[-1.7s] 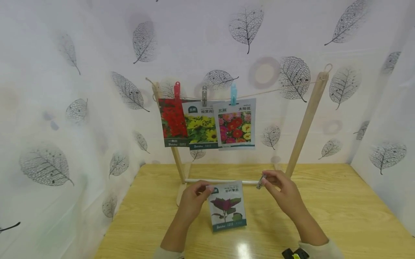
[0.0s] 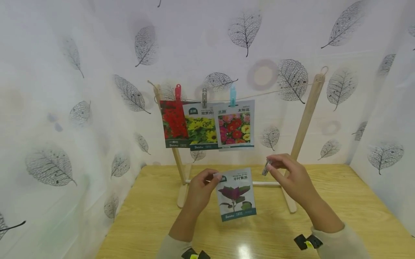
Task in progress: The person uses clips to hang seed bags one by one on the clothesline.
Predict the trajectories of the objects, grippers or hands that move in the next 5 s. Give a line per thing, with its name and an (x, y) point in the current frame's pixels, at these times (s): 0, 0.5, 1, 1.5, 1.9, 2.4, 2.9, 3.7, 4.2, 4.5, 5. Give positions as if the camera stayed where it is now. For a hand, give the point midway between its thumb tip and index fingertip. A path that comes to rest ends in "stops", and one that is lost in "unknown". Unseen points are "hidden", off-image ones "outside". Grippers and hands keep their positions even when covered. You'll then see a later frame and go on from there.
seed packet with purple flower picture: (236, 194) (237, 192) (238, 187) (241, 182) (243, 176) (247, 172) (249, 168) (253, 160) (256, 154) (258, 150) (260, 146)
grey clothes clip: (267, 169) (266, 163) (267, 159) (267, 154) (269, 148) (271, 143) (273, 137) (276, 124) (275, 116) (278, 109) (278, 97)
left hand: (221, 176) (222, 172) (223, 168) (227, 162) (230, 155) (234, 151) (236, 148) (240, 139) (243, 133) (244, 130) (246, 126)
right hand: (268, 164) (268, 159) (269, 155) (270, 149) (272, 144) (275, 138) (276, 131) (279, 119) (281, 110) (284, 103) (285, 90)

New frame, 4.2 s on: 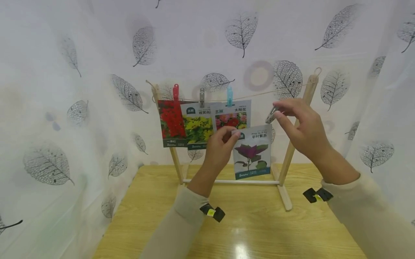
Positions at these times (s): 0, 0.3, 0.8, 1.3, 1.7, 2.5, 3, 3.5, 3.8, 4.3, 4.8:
seed packet with purple flower picture: (252, 153) (254, 149) (256, 145) (257, 140) (259, 135) (260, 133) stops
grey clothes clip: (271, 115) (273, 109) (273, 97) (272, 88) (270, 85) (265, 87) (263, 94) (262, 96) stops
left hand: (239, 133) (241, 129) (243, 125) (244, 120) (245, 117) (244, 113) (244, 111) (245, 109) stops
right hand: (277, 109) (279, 103) (280, 91) (277, 81) (272, 76) (264, 77) (262, 83) (260, 87) stops

